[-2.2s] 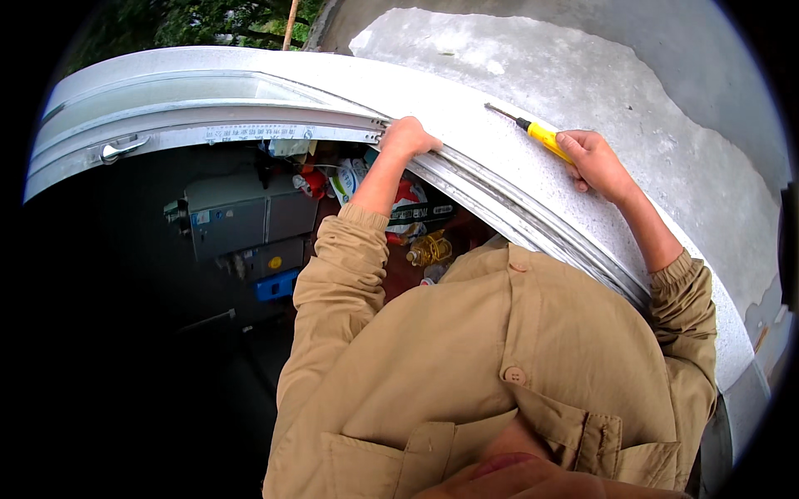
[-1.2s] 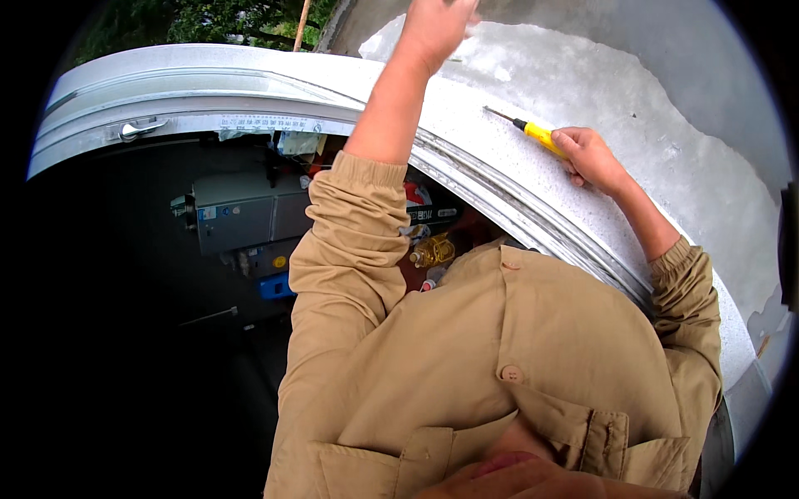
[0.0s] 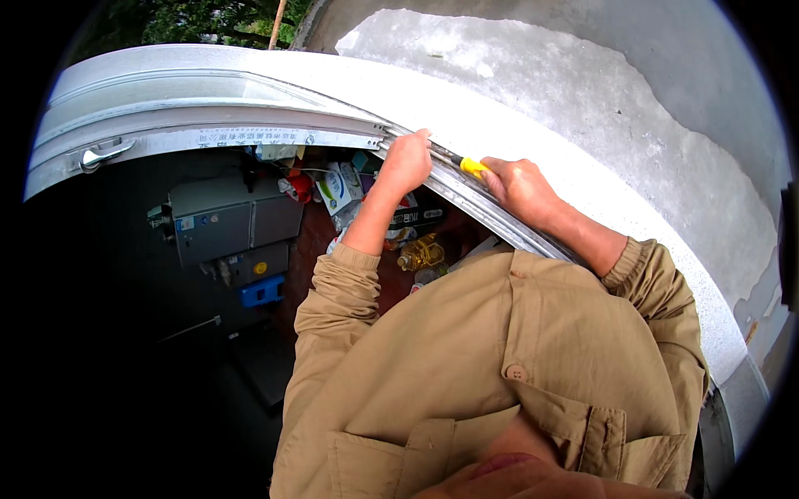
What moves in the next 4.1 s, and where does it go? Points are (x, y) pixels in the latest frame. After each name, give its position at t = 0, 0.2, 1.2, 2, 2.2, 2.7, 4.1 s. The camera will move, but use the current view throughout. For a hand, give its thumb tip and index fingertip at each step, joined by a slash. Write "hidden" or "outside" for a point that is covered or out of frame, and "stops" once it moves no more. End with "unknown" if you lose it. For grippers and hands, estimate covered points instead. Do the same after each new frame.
yellow-handled screwdriver: (466, 163) (472, 120) (475, 169) (498, 164) (490, 175) (470, 168) (499, 175)
left hand: (423, 145)/(429, 134) (422, 91)/(426, 80) (436, 156)/(432, 135) (421, 134)/(422, 128) (429, 151)/(424, 135) (435, 157)/(432, 140) (417, 102)/(414, 101)
right hand: (484, 173)/(485, 172) (499, 134)/(493, 122) (494, 183)/(494, 170) (521, 177)/(516, 161) (510, 189)/(507, 174) (488, 179)/(485, 167) (522, 186)/(515, 171)

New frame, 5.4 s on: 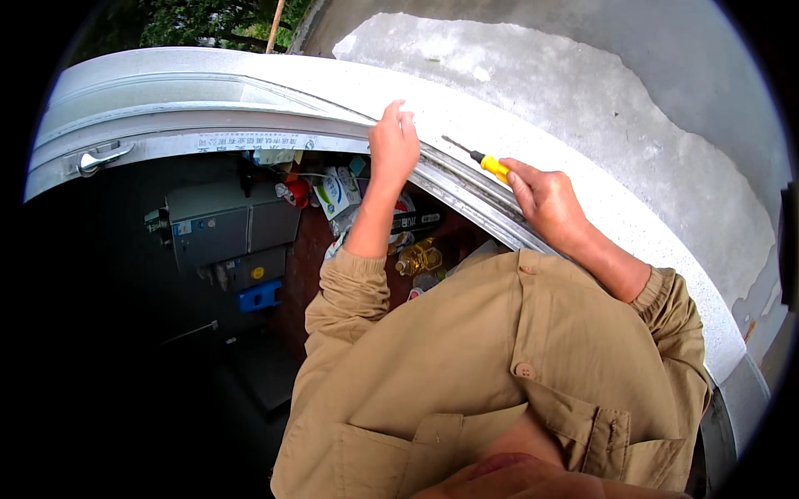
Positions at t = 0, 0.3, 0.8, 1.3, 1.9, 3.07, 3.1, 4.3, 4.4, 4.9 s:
yellow-handled screwdriver: (487, 162) (483, 179) (460, 153) (484, 175) (482, 86) (477, 177) (479, 177) (469, 171) (465, 168) (448, 125)
left hand: (407, 117)/(403, 102) (431, 158)/(424, 140) (434, 141)/(425, 122) (423, 153)/(420, 140) (400, 86)/(378, 50) (416, 150)/(401, 129) (419, 153)/(405, 132) (416, 152)/(406, 132) (421, 150)/(408, 129) (409, 105)/(408, 87)
right hand: (510, 177)/(504, 162) (504, 194)/(499, 180) (480, 161)/(477, 150) (506, 187)/(498, 171) (508, 113)/(503, 96) (496, 187)/(493, 172) (496, 190)/(494, 176) (486, 184)/(482, 169) (481, 182)/(477, 166) (468, 139)/(466, 127)

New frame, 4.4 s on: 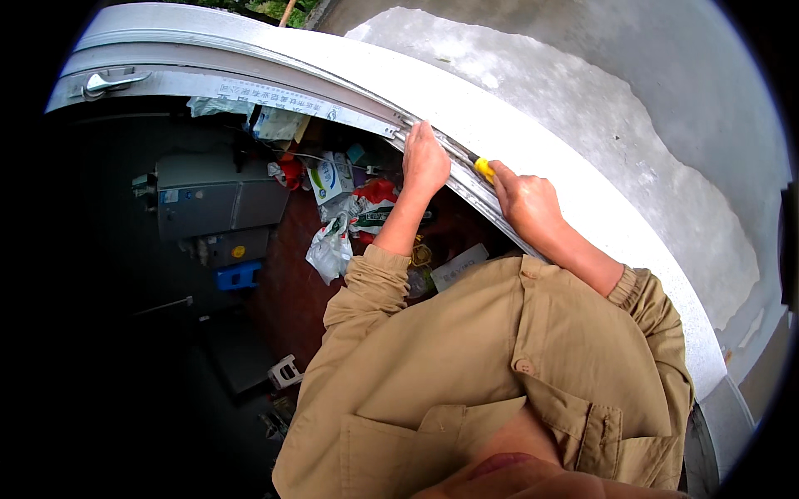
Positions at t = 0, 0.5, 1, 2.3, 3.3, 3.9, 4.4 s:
yellow-handled screwdriver: (481, 165) (476, 118) (494, 169) (466, 148) (484, 163) (479, 117) (479, 161)
left hand: (434, 143)/(423, 120) (436, 94)/(435, 77) (424, 143)/(423, 125) (416, 134)/(423, 124) (420, 142)/(419, 125) (429, 106)/(426, 86) (417, 147)/(416, 126)
right hand: (496, 181)/(493, 165) (495, 135)/(493, 123) (513, 186)/(507, 169) (481, 161)/(476, 151) (500, 180)/(496, 164) (504, 128)/(497, 118) (496, 177)/(491, 161)

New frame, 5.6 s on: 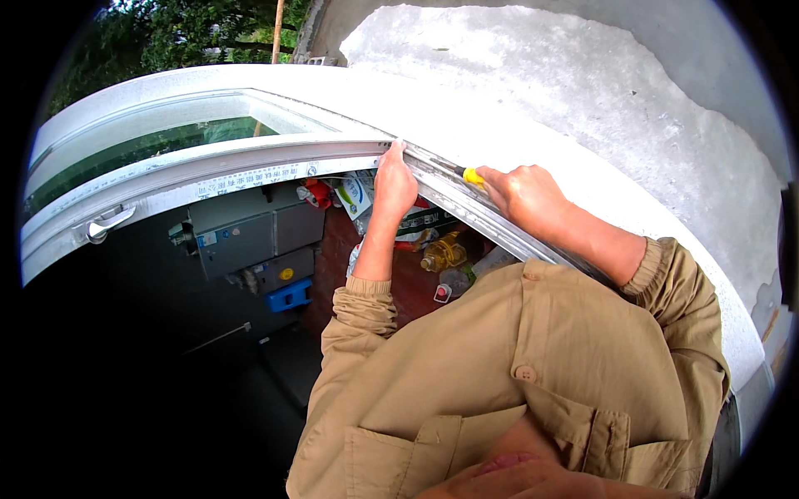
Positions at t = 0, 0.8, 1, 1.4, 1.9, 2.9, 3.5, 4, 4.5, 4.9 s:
yellow-handled screwdriver: (468, 175) (436, 155) (445, 88) (550, 135) (635, 271) (574, 235) (570, 241) (504, 187) (576, 245) (546, 222)
left hand: (402, 165)/(399, 141) (392, 158)/(396, 139) (384, 103)/(377, 77) (397, 160)/(406, 150) (429, 163)/(433, 161) (435, 161)/(437, 155) (460, 191)/(463, 173) (466, 180)/(462, 160) (494, 212)/(490, 188) (505, 211)/(498, 188)
right hand: (487, 187)/(489, 182) (448, 165)/(444, 156) (472, 103)/(463, 94) (589, 144)/(572, 128) (664, 291)/(655, 267) (606, 265)/(589, 235) (596, 268)/(584, 238) (526, 195)/(514, 174) (601, 264)/(591, 243) (570, 233)/(562, 217)

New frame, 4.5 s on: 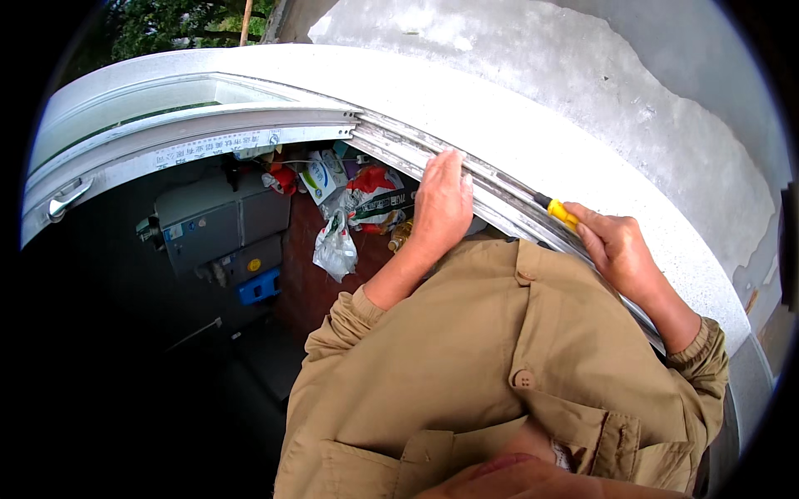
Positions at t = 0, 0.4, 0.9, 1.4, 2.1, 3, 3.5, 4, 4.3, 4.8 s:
yellow-handled screwdriver: (554, 207) (521, 183) (646, 189) (709, 338) (732, 378) (733, 372) (701, 311) (729, 347) (732, 359) (709, 347)
left hand: (464, 178)/(460, 153) (476, 176)/(468, 153) (465, 161)/(465, 137) (474, 166)/(477, 150) (462, 165)/(469, 149) (459, 168)/(465, 152) (461, 167)/(468, 152) (464, 166)/(472, 152) stops
right hand: (582, 226)/(570, 205) (548, 194)/(538, 178) (675, 214)/(665, 186) (721, 363)/(724, 338) (735, 395)/(741, 381) (744, 369)/(741, 374) (718, 302)/(717, 308) (743, 341)/(740, 345) (746, 357)/(744, 362) (723, 344)/(720, 350)

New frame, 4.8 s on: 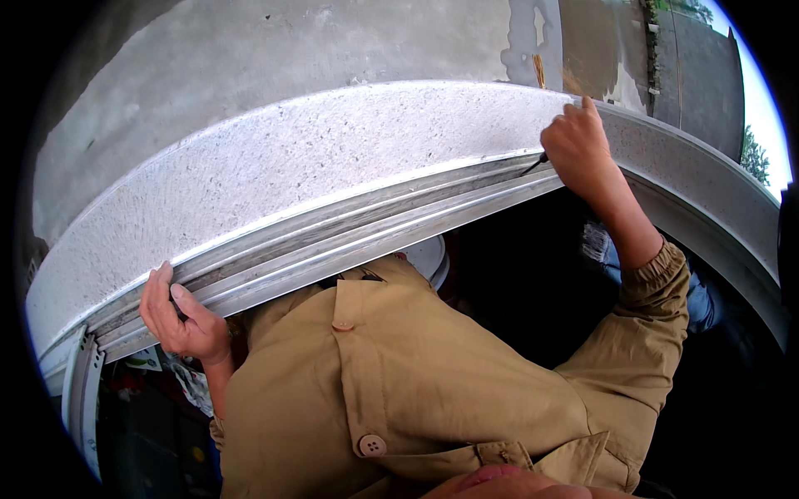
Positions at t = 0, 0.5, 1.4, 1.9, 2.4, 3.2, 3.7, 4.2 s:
yellow-handled screwdriver: (546, 156) (581, 154) (572, 153) (597, 157) (540, 158) (565, 177) (460, 193) (453, 200)
right hand: (560, 141)/(561, 147) (591, 138)/(593, 141) (588, 153)/(588, 157) (608, 156)/(612, 150) (548, 153)/(555, 143) (572, 176)/(582, 172) (481, 200)/(471, 180) (470, 206)/(448, 184)

